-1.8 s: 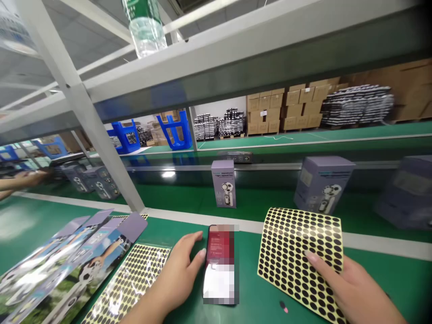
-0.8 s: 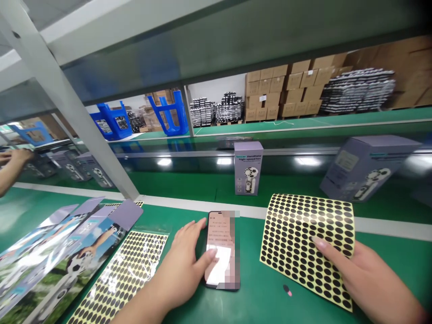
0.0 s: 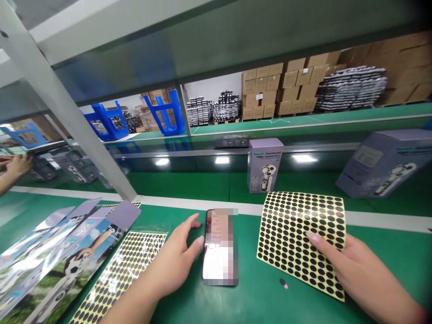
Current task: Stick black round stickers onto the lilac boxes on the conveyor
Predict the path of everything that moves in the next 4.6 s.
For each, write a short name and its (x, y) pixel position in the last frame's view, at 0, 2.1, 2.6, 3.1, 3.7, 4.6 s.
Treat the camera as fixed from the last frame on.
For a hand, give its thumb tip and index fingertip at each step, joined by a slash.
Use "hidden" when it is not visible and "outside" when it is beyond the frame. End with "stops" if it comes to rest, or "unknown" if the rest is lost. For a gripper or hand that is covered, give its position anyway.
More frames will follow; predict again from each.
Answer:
yellow sheet of black round stickers: (301, 241) hidden hidden (302, 241) (300, 243) outside
left hand: (200, 236)/(197, 215) (203, 235)/(197, 213) (206, 239)/(198, 212) (204, 233)/(196, 211) (206, 242)/(199, 213) outside/(266, 267)

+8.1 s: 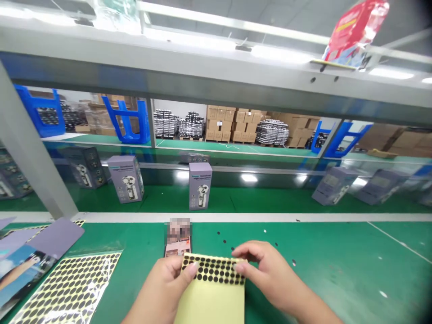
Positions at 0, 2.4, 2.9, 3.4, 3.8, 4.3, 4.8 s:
yellow sheet of black round stickers: (212, 289) hidden hidden (220, 311) (225, 315) stops
right hand: (235, 259)/(233, 259) (195, 247)/(181, 239) (200, 249)/(184, 251) (202, 249)/(197, 257) (203, 249)/(199, 258) (201, 253)/(196, 263) (201, 253)/(197, 261)

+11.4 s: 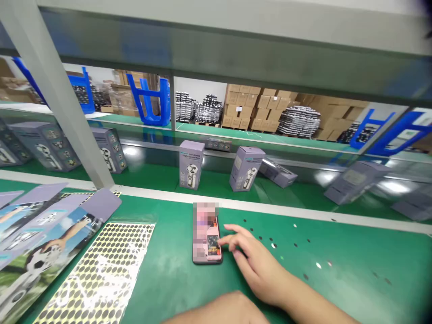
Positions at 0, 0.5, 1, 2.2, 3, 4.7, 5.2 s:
yellow sheet of black round stickers: hidden hidden hidden (255, 299) (254, 298) (245, 275) (248, 279)
right hand: (237, 254)/(232, 258) (237, 244)/(231, 247) (235, 251)/(233, 257) (259, 270)/(252, 269) (259, 270)/(250, 271) (264, 277)/(266, 287) (306, 155)/(305, 160)

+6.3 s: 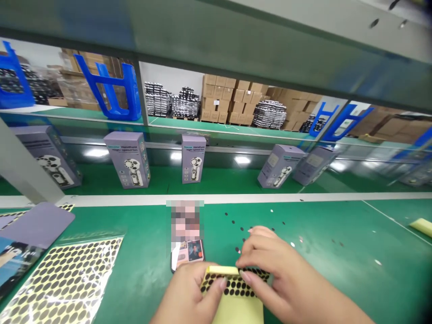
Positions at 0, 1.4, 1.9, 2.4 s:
yellow sheet of black round stickers: (236, 293) hidden hidden (237, 284)
right hand: (247, 272)/(240, 279) (231, 141)/(226, 144) (196, 249)/(180, 235) (227, 216)/(219, 216)

